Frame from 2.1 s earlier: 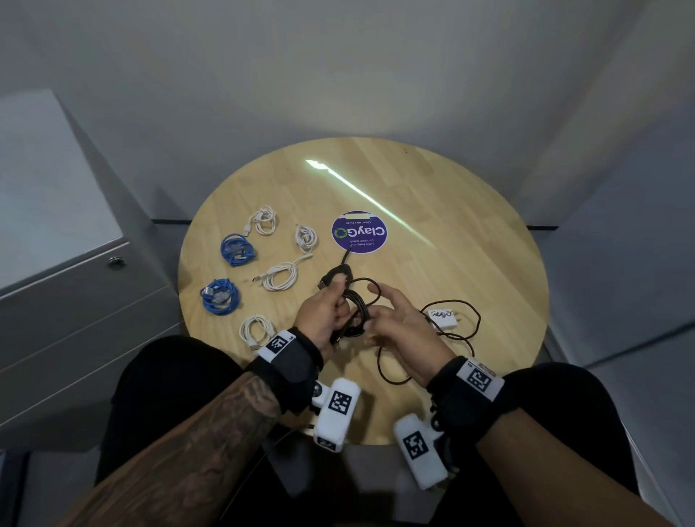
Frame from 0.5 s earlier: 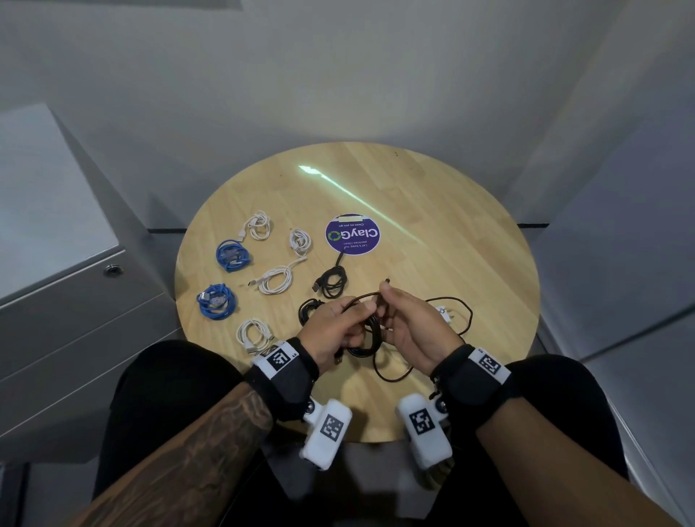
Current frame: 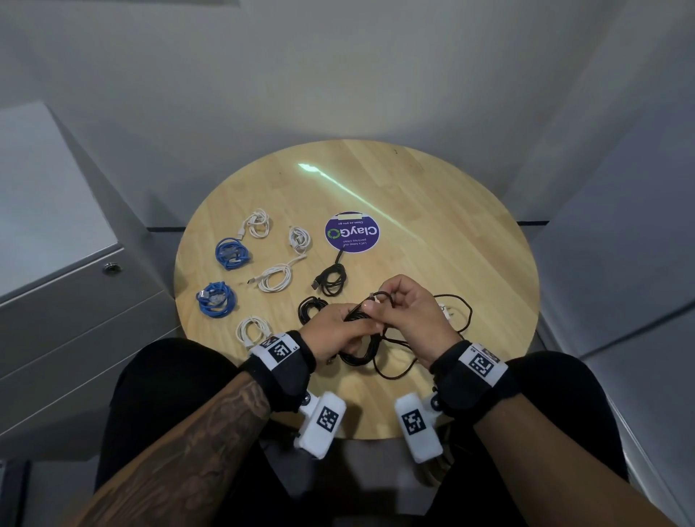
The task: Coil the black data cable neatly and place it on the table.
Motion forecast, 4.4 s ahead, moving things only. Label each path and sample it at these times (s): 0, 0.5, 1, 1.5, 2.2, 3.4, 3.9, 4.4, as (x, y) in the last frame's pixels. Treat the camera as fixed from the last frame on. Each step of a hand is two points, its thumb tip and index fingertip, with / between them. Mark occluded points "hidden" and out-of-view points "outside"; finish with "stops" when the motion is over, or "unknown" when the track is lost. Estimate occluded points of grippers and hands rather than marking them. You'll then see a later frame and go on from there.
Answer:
black data cable: (362, 335) (353, 346) (352, 342) (361, 327) (364, 321) (375, 272) (378, 279) (378, 279)
black cable with white charger: (445, 316) (445, 316) (445, 316) (445, 316) (445, 316) (445, 316) (437, 331) (453, 369)
left hand: (383, 326)/(374, 327) (381, 344)/(361, 347) (379, 327)/(367, 336) (360, 305)/(351, 315) (359, 309)/(368, 309) (366, 256)/(370, 247) (404, 297)/(402, 310) (423, 295)/(431, 300)
right hand: (363, 309)/(381, 299) (372, 325)/(375, 310) (367, 308)/(360, 308) (429, 257)/(427, 260) (361, 306)/(360, 317) (425, 299)/(423, 286) (411, 299)/(421, 308) (424, 302)/(423, 320)

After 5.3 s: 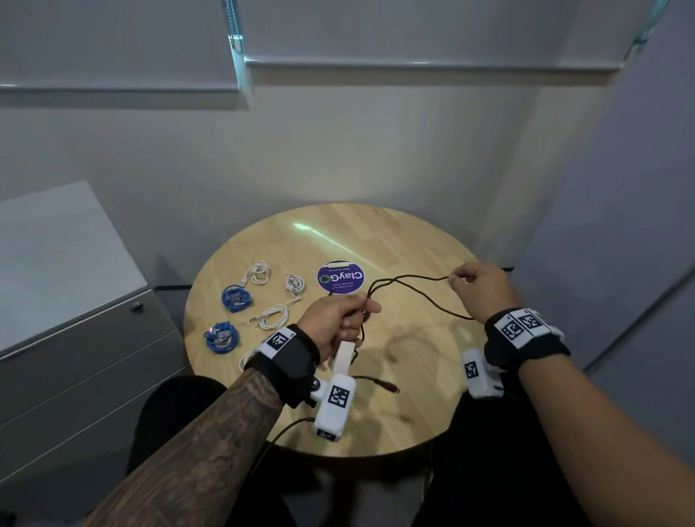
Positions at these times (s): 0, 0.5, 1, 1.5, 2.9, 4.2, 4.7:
black cable with white charger: (361, 326) (359, 319) (350, 321) (340, 295) (342, 298) (359, 287) (361, 275)
left hand: (363, 296)/(376, 311) (353, 273)/(339, 288) (356, 266)/(337, 280) (346, 255)/(352, 266) (337, 251)/(327, 262) (353, 242)/(360, 250) (354, 256)/(365, 266)
right hand: (451, 277)/(449, 278) (420, 252)/(418, 276) (419, 267)/(418, 275) (385, 270)/(379, 284) (382, 299)/(395, 312) (396, 258)/(384, 257) (373, 287)/(367, 297)

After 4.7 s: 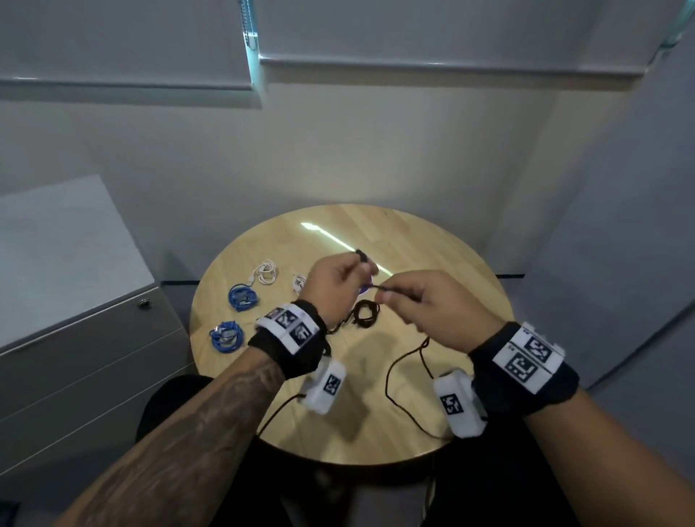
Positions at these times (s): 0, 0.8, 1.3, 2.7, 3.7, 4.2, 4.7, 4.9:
black cable with white charger: (375, 287) (322, 257) (362, 299) (374, 317) (354, 328) (317, 256) (367, 307) (365, 294)
left hand: (364, 261)/(375, 272) (245, 225)/(251, 247) (366, 236)/(358, 264) (363, 281)/(383, 289) (368, 298)/(360, 320) (250, 237)/(246, 252) (369, 240)/(361, 256) (354, 224)/(348, 239)
right hand: (383, 294)/(377, 304) (434, 290)/(445, 302) (400, 265)/(377, 288) (394, 260)/(385, 263) (402, 301)/(390, 292) (465, 277)/(462, 291) (385, 346)/(362, 300) (380, 317)/(361, 305)

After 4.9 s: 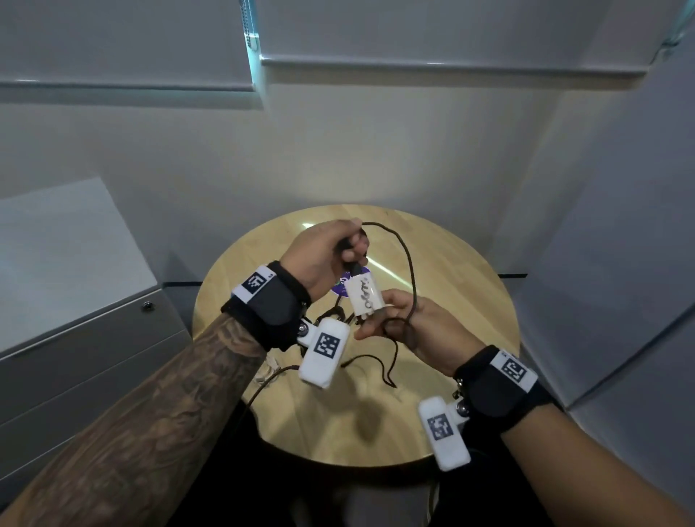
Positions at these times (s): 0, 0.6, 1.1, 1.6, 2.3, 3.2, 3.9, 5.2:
black cable with white charger: (370, 296) (337, 248) (346, 318) (323, 266) (371, 262) (355, 290) (352, 349) (319, 395)
left hand: (358, 225)/(353, 240) (296, 249)/(293, 262) (345, 274)/(343, 291) (299, 236)/(310, 233) (344, 230)/(358, 229) (330, 244)/(336, 261) (365, 305)/(357, 330) (321, 369)/(320, 385)
right hand: (385, 319)/(366, 306) (484, 216)/(481, 248) (488, 219)/(477, 245) (389, 295)/(401, 321) (385, 293)/(376, 305) (383, 295)/(373, 308) (377, 296)/(366, 297) (352, 371)/(339, 371)

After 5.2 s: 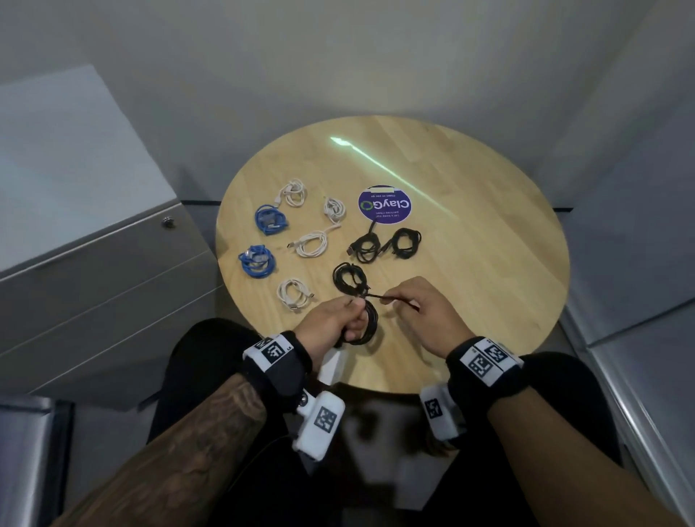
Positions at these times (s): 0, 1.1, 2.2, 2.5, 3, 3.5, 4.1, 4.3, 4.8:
black cable with white charger: (359, 326) (365, 315) (369, 333) (370, 332) (369, 329) (370, 313) (378, 314) (380, 316) (381, 302)
left hand: (362, 300)/(362, 317) (365, 290)/(368, 301) (387, 304)/(375, 319) (384, 304)/(382, 323) (378, 307)/(377, 316) (369, 298)/(373, 298) (377, 301)/(376, 277) (377, 296)/(388, 279) (375, 273)/(385, 287)
right hand: (394, 303)/(380, 302) (361, 327)/(370, 280) (388, 295)/(387, 293) (387, 299)/(369, 298) (431, 269)/(418, 276) (382, 307)/(377, 313) (382, 317)/(376, 302) (386, 316)/(376, 303) (402, 301)/(389, 279)

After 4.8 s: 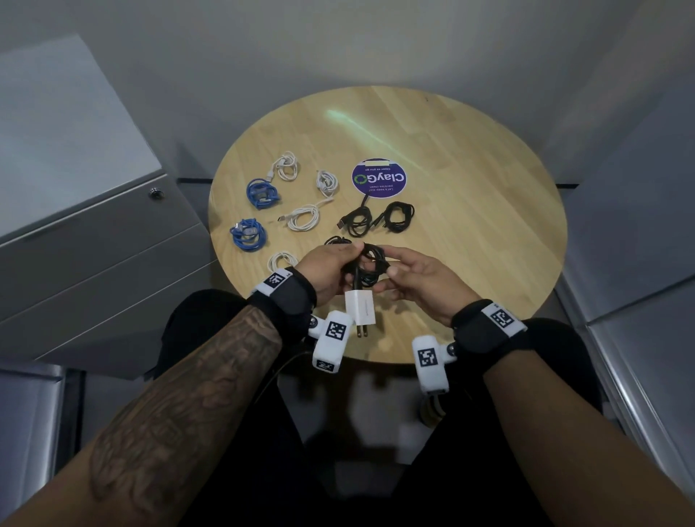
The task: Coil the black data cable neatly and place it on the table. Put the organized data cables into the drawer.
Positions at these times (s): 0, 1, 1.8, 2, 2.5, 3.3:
black cable with white charger: (366, 273) (398, 251) (381, 253) stops
gray cabinet drawer with lock: (87, 242) (87, 242) (87, 242) (83, 252) (93, 255) (80, 303)
left hand: (361, 244)/(370, 257) (391, 232)/(387, 226) outside outside outside (127, 265)/(109, 254)
right hand: (386, 272)/(375, 249) (364, 363)/(373, 371) (323, 407)/(340, 413) unknown

